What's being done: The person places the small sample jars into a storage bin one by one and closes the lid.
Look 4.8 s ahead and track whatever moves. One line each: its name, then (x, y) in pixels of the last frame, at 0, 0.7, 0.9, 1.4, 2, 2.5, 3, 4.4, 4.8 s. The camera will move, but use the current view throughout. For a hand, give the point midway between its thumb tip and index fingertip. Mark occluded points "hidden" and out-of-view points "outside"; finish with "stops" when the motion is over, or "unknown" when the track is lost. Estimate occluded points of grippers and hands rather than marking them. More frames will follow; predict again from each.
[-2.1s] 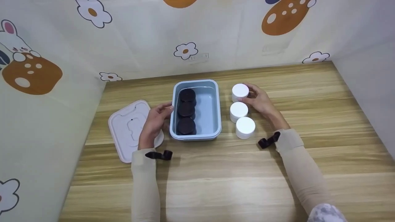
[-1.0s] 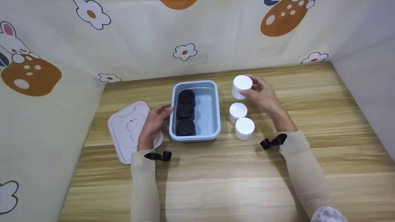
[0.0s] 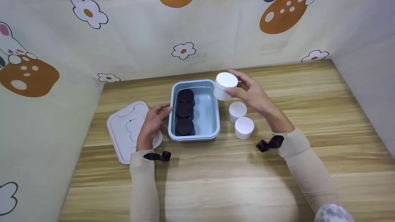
small white jar: (225, 85) (211, 84) (207, 86) (201, 90) (200, 93) (201, 97) stops
right hand: (225, 82) (208, 84) (204, 86) (199, 91) (199, 95) (201, 99) (201, 95) (235, 100) (240, 106)

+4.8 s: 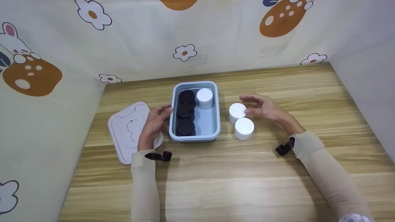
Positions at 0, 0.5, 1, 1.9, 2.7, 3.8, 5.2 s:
small white jar: (238, 112) (238, 112) (237, 112) (238, 102) (232, 94) (216, 92) (201, 105)
right hand: (240, 107) (240, 112) (237, 113) (238, 104) (231, 95) (214, 93) (197, 106)

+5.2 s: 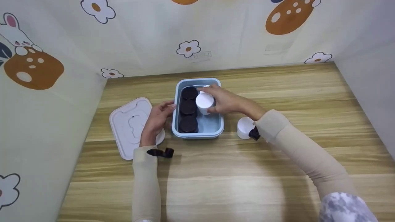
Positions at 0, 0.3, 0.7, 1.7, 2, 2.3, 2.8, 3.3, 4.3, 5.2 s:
small white jar: (245, 128) (245, 128) (245, 128) (245, 128) (245, 128) (245, 128) (245, 128) (245, 128) (246, 127) (240, 118)
right hand: (200, 103) (203, 109) (204, 109) (212, 108) (220, 111) (228, 116) (238, 121) (241, 125) (240, 129) (236, 118)

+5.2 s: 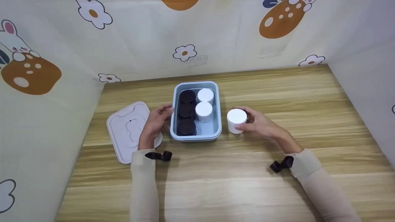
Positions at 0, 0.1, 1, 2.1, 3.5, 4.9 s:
small white jar: (236, 120) (235, 118) (225, 102) (206, 116) (206, 126) (206, 126)
left hand: (171, 108) (171, 108) (172, 108) (171, 109) (172, 108) (135, 125)
right hand: (232, 120) (231, 118) (221, 101) (200, 118) (201, 128) (162, 150)

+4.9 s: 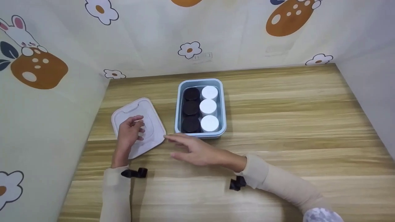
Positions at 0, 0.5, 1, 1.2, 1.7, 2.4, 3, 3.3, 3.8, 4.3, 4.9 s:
white plastic bin lid: (139, 128) (139, 128) (139, 128) (139, 128) (139, 129) (137, 125) (140, 118) (139, 115) (134, 103) (153, 87) (171, 86)
left hand: (139, 121) (111, 129) (112, 132) (112, 135) (113, 136) (110, 126) (116, 120) (118, 118) (130, 108) (131, 104) (149, 106)
right hand: (165, 147) (156, 148) (159, 139) (161, 139) (162, 143) (149, 148) (136, 142) (135, 139) (145, 127) (170, 111) (196, 103)

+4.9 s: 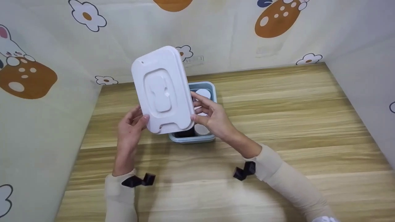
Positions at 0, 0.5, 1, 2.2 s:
white plastic bin lid: (162, 91) (183, 97) (191, 105) (193, 110)
left hand: (141, 111) (159, 114) (167, 116) (168, 119)
right hand: (188, 107) (205, 106) (211, 112) (213, 114)

